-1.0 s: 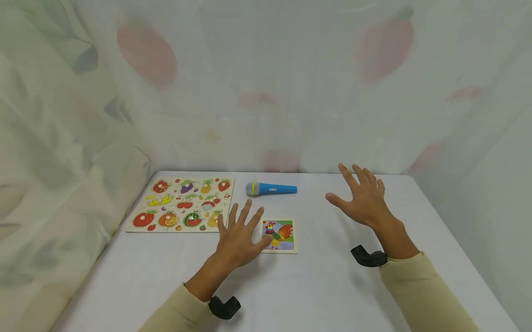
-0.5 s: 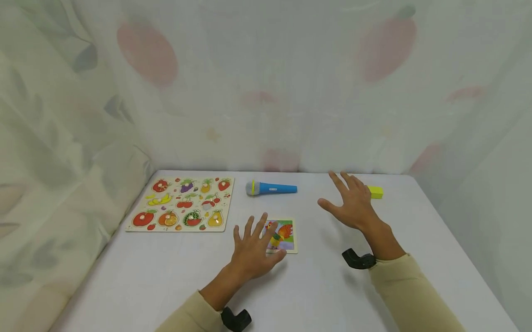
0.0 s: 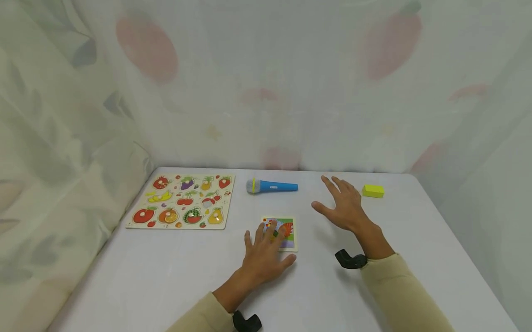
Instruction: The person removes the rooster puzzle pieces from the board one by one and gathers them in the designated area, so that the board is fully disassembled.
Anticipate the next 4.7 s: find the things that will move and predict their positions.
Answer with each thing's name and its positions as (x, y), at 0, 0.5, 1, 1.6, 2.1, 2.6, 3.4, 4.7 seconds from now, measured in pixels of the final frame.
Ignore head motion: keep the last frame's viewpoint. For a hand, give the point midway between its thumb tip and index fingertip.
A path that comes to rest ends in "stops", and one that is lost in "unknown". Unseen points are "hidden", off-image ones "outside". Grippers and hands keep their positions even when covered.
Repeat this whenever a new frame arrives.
right hand: (313, 191) (303, 195) (297, 198) (291, 200) (283, 203) (270, 208) (264, 220) (264, 224)

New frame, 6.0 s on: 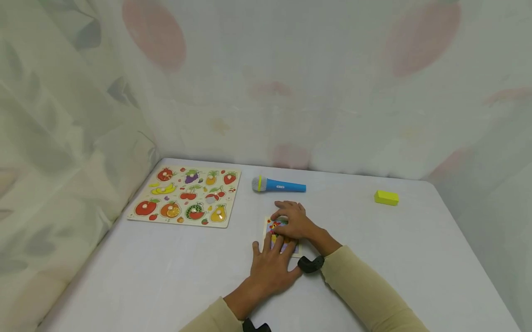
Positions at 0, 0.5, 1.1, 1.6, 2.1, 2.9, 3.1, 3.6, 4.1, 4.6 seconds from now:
rooster head puzzle piece: (274, 224) (273, 223) (273, 224) (273, 223) (273, 223) (288, 212) (295, 209) (317, 210) (336, 212) (346, 218)
right hand: (267, 226) (266, 226) (266, 226) (266, 225) (266, 223) (283, 211) (291, 209) (312, 210) (332, 212) (344, 218)

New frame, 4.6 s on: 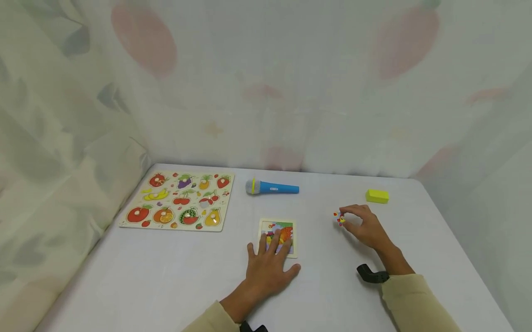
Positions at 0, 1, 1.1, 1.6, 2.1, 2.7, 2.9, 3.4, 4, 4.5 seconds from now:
right hand: (337, 218) (336, 225) (336, 225) (335, 221) (318, 211) (295, 211) (290, 212) (280, 220) (274, 226) (274, 229)

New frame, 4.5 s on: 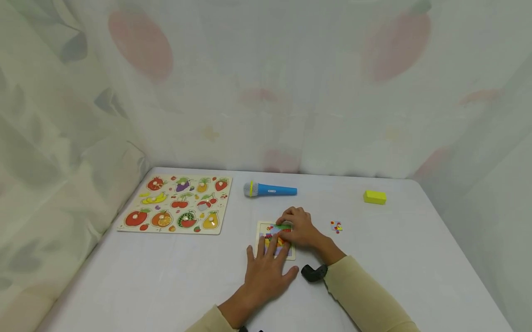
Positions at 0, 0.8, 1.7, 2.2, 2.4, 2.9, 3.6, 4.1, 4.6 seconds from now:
light blue puzzle piece: (276, 229) (276, 229) (277, 228) (276, 228) (276, 228) (277, 228) (291, 217) (313, 215) (340, 215)
right hand: (272, 231) (271, 231) (270, 230) (270, 230) (270, 230) (270, 230) (288, 219) (310, 216) (339, 217)

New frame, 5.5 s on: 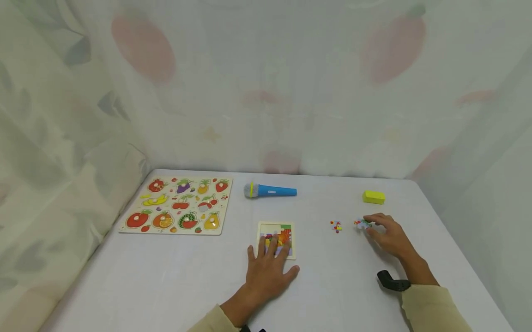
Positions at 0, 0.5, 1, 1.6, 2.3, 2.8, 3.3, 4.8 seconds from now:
right hand: (361, 225) (358, 228) (359, 226) (349, 211) (305, 216) (290, 220) (284, 223) (279, 233)

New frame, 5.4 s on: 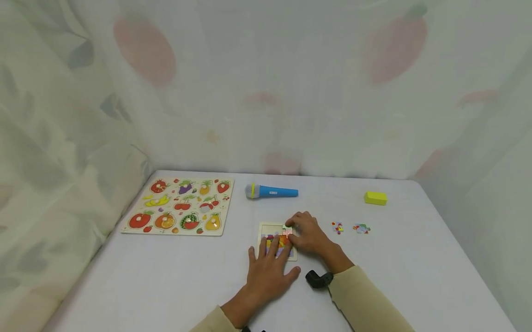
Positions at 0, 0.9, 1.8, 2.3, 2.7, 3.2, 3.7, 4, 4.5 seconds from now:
green and orange puzzle piece: (287, 231) (299, 224) (344, 216) (371, 221) (382, 227) stops
right hand: (281, 232) (294, 224) (343, 217) (370, 221) (381, 226) stops

